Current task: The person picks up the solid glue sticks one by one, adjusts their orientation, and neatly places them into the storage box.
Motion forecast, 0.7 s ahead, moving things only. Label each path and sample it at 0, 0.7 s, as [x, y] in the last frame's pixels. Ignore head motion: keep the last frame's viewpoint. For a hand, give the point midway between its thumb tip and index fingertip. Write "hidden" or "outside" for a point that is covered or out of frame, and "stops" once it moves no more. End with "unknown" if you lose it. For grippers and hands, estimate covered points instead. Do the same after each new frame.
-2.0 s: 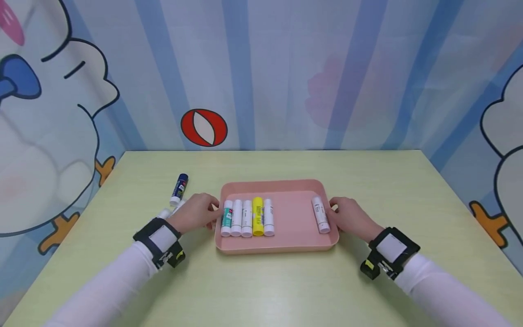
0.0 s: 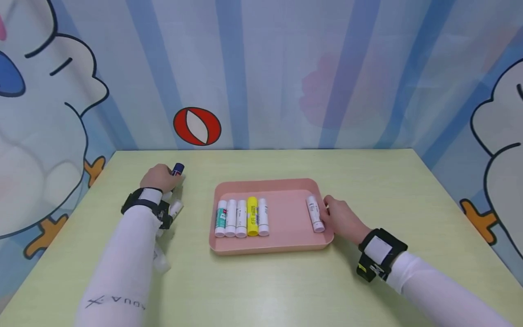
dark blue glue stick: [174, 178] [225, 172]
left hand: [181, 178] [230, 167]

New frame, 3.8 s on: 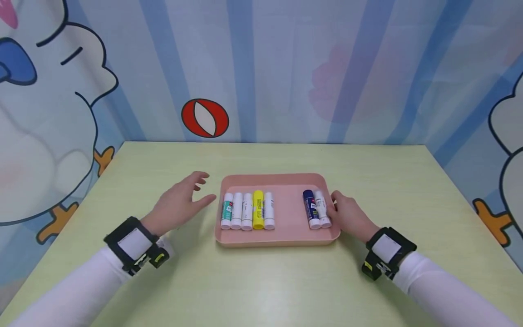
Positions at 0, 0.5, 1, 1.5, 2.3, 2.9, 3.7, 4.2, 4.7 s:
white glue stick: [174, 208] [174, 208] [177, 206] [184, 207] [190, 191] [244, 185] [295, 209] [300, 211] [302, 211]
left hand: [216, 186] [188, 192] [190, 198] [193, 201] [200, 177] [248, 172] [295, 197] [299, 201] [300, 200]

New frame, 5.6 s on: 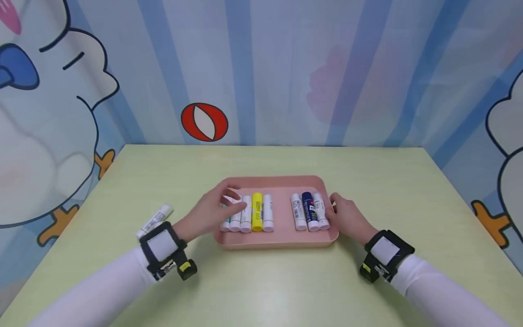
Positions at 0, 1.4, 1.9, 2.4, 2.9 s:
white glue stick: [154, 222] [154, 223] [153, 221] [155, 196] [201, 177]
left hand: [245, 193] [169, 212] [169, 211] [173, 193] [211, 168]

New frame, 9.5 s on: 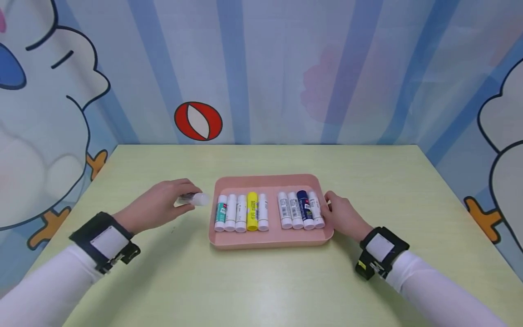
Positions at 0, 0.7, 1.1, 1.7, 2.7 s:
white glue stick with translucent cap: [191, 199] [243, 193] [264, 200] [274, 210] hidden
left hand: [203, 201] [250, 187] [266, 188] [276, 197] unknown

